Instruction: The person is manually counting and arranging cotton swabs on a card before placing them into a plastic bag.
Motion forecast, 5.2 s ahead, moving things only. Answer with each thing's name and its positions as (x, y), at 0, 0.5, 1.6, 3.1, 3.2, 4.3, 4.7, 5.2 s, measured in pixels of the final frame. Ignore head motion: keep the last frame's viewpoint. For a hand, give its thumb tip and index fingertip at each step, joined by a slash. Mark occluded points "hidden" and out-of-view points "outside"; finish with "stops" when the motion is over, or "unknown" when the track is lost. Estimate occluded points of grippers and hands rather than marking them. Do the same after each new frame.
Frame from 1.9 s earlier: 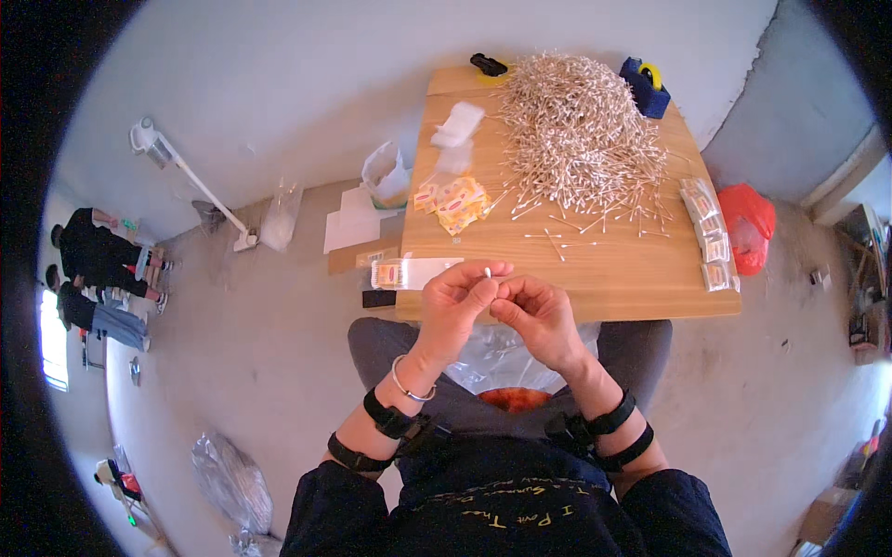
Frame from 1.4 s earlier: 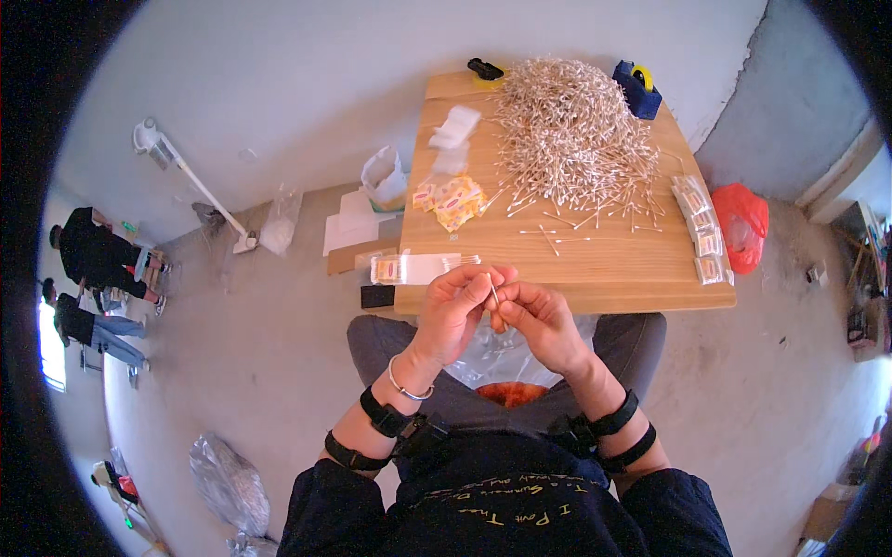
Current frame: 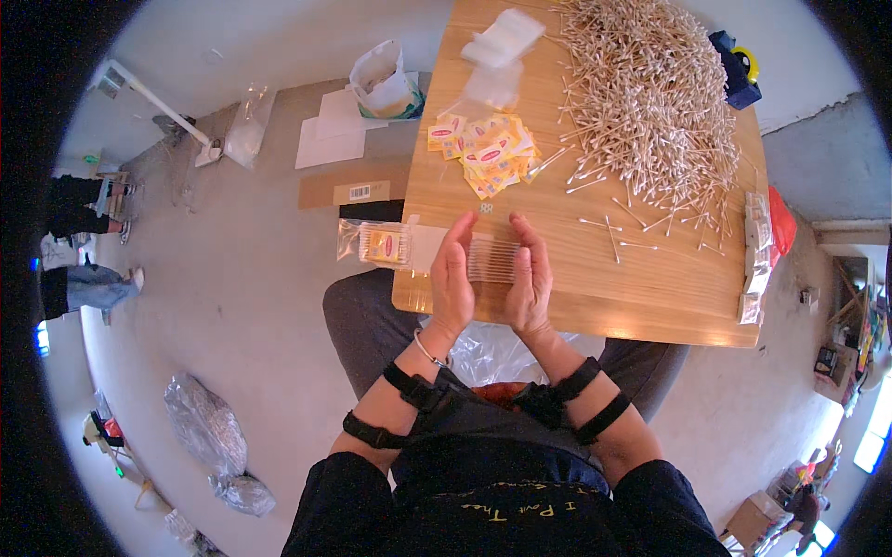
left hand: (448, 242)/(468, 214) (444, 240)/(463, 210) (439, 233)/(458, 208) (497, 308)/(483, 264) (498, 308)/(482, 263) (498, 288)/(483, 247) (494, 281)/(483, 241) (484, 273)/(481, 233)
right hand: (516, 250)/(518, 219) (480, 282)/(506, 224) (495, 280)/(519, 232) (487, 286)/(504, 236) (488, 286)/(504, 235) unknown

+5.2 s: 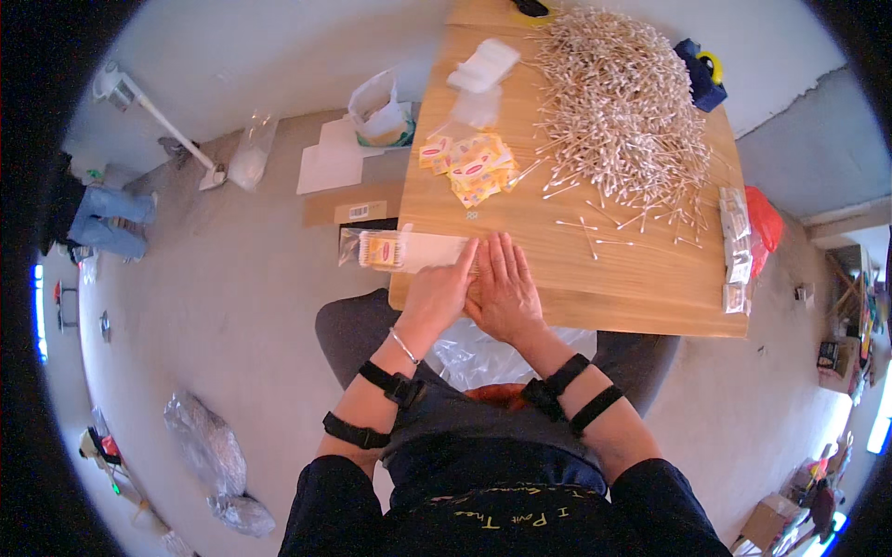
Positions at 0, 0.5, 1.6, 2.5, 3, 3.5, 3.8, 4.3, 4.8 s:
left hand: (474, 277)/(469, 240) (468, 277)/(468, 241) (444, 240)/(439, 214) unknown
right hand: (467, 289)/(488, 242) (459, 298)/(483, 245) (579, 237)/(587, 232) (489, 250)/(483, 239) (511, 244)/(503, 221) (486, 271)/(503, 231) (461, 290)/(487, 240) (457, 287)/(485, 241) (466, 284)/(485, 240)

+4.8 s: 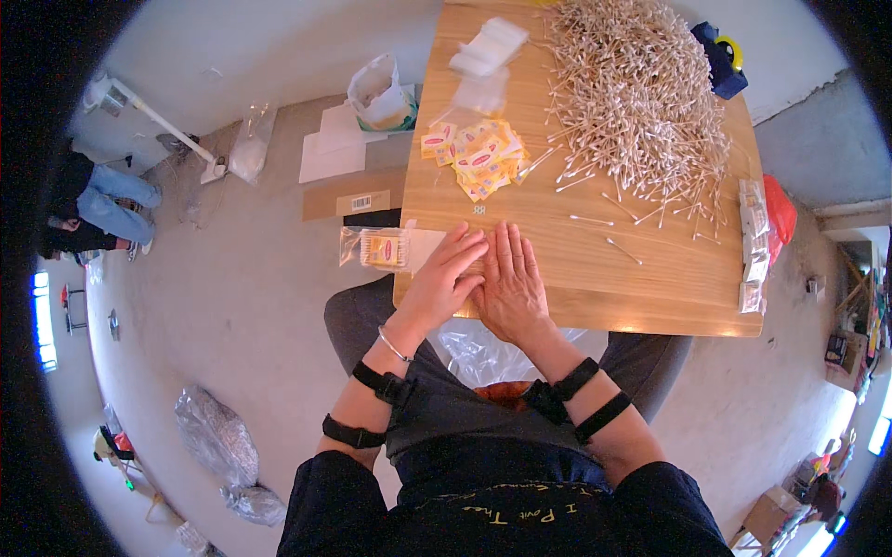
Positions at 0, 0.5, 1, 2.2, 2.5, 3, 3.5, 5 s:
clear plastic bag with yellow label: (376, 248) (376, 248) (376, 248) (376, 248) (376, 248) (376, 248) (376, 248) (395, 251)
bunch of cotton swabs: (478, 262) (477, 261) (476, 259) (469, 257) (466, 256) (465, 256) (456, 258) (435, 254)
left hand: (476, 279)/(482, 242) (477, 280)/(480, 249) (479, 276)/(481, 245) (449, 241)/(462, 220) (445, 241)/(456, 218) (442, 241)/(456, 220) (431, 239)/(447, 219) (373, 232)/(368, 210)

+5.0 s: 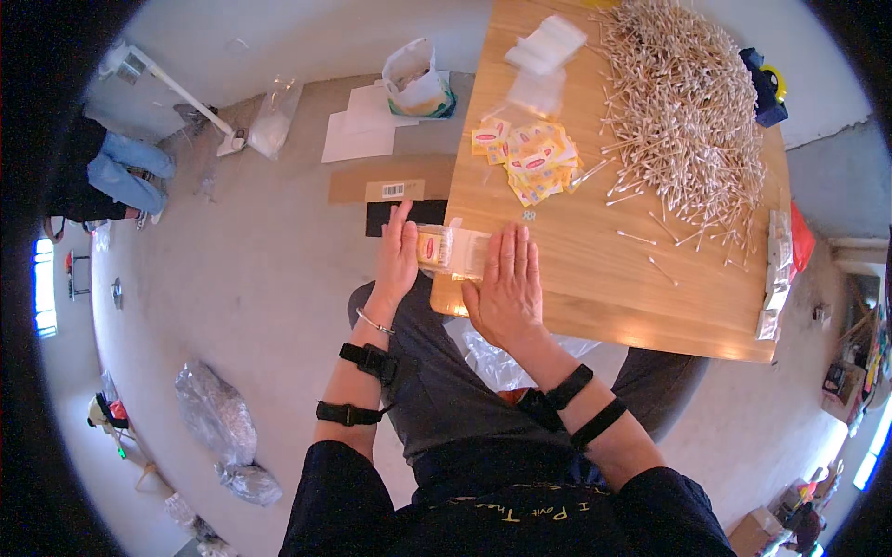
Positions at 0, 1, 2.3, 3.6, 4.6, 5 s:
bunch of cotton swabs: hidden hidden hidden hidden (612, 216) (594, 249)
left hand: (411, 224)/(406, 200) (384, 215)/(411, 193) unknown
right hand: (468, 283)/(501, 233) (478, 247)/(505, 202) unknown

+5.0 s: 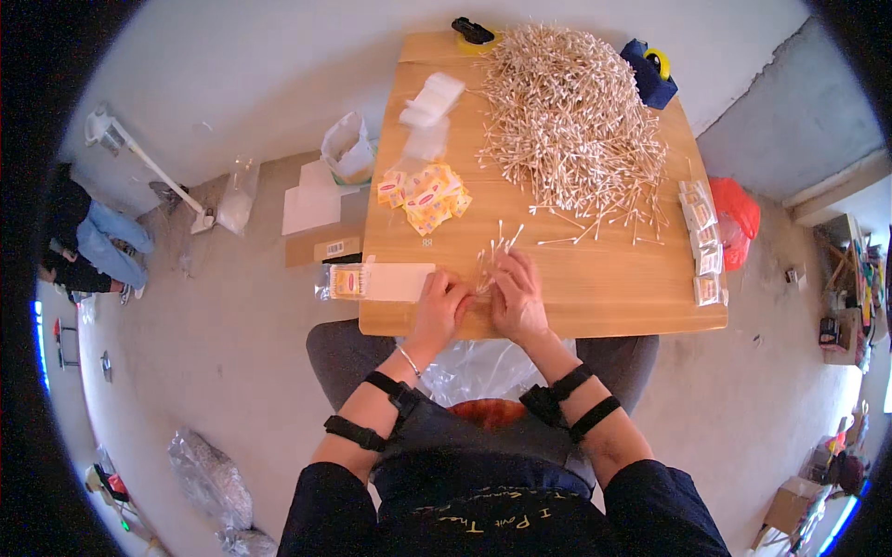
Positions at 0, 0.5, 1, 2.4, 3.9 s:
bunch of cotton swabs: (492, 262) (491, 261) (458, 284) (475, 286) (460, 279)
left hand: (467, 299)/(465, 290) (453, 305)/(449, 296) (453, 300)/(449, 275) (458, 300)/(452, 260) (457, 297)/(444, 252)
right hand: (488, 288)/(488, 267) (483, 273)/(498, 246) (473, 299)/(463, 278) (485, 290)/(490, 261) (479, 267)/(470, 251)

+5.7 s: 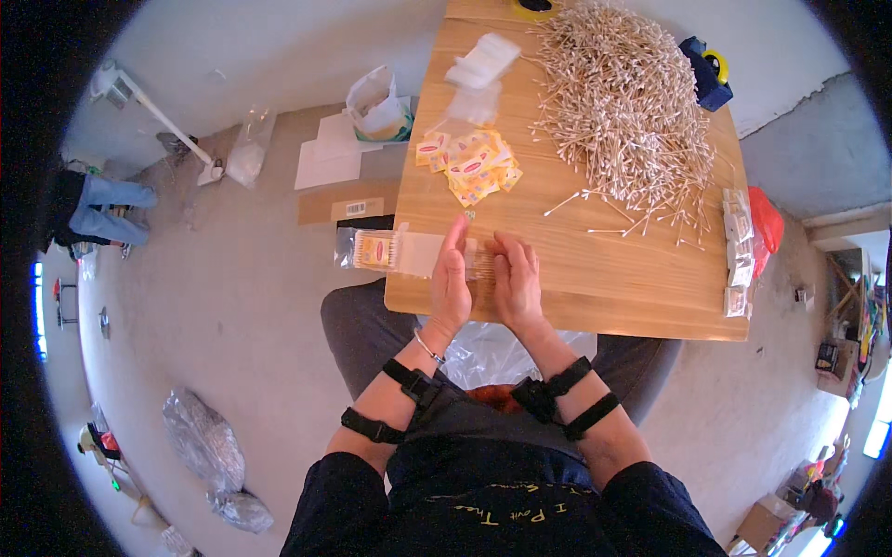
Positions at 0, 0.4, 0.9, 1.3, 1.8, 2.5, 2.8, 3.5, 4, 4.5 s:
single cotton swab: (562, 205) (562, 205) (562, 205) (562, 205) (562, 205) (553, 207) (526, 219) hidden hidden hidden
right hand: (500, 258)/(498, 236) (517, 249)/(509, 228) (503, 250)/(499, 232) (520, 248)/(508, 226) (570, 256)/(581, 229) (563, 215)/(568, 201) (539, 222)/(541, 219) (501, 244)/(498, 226) (521, 245)/(514, 224) (489, 282)/(506, 234)

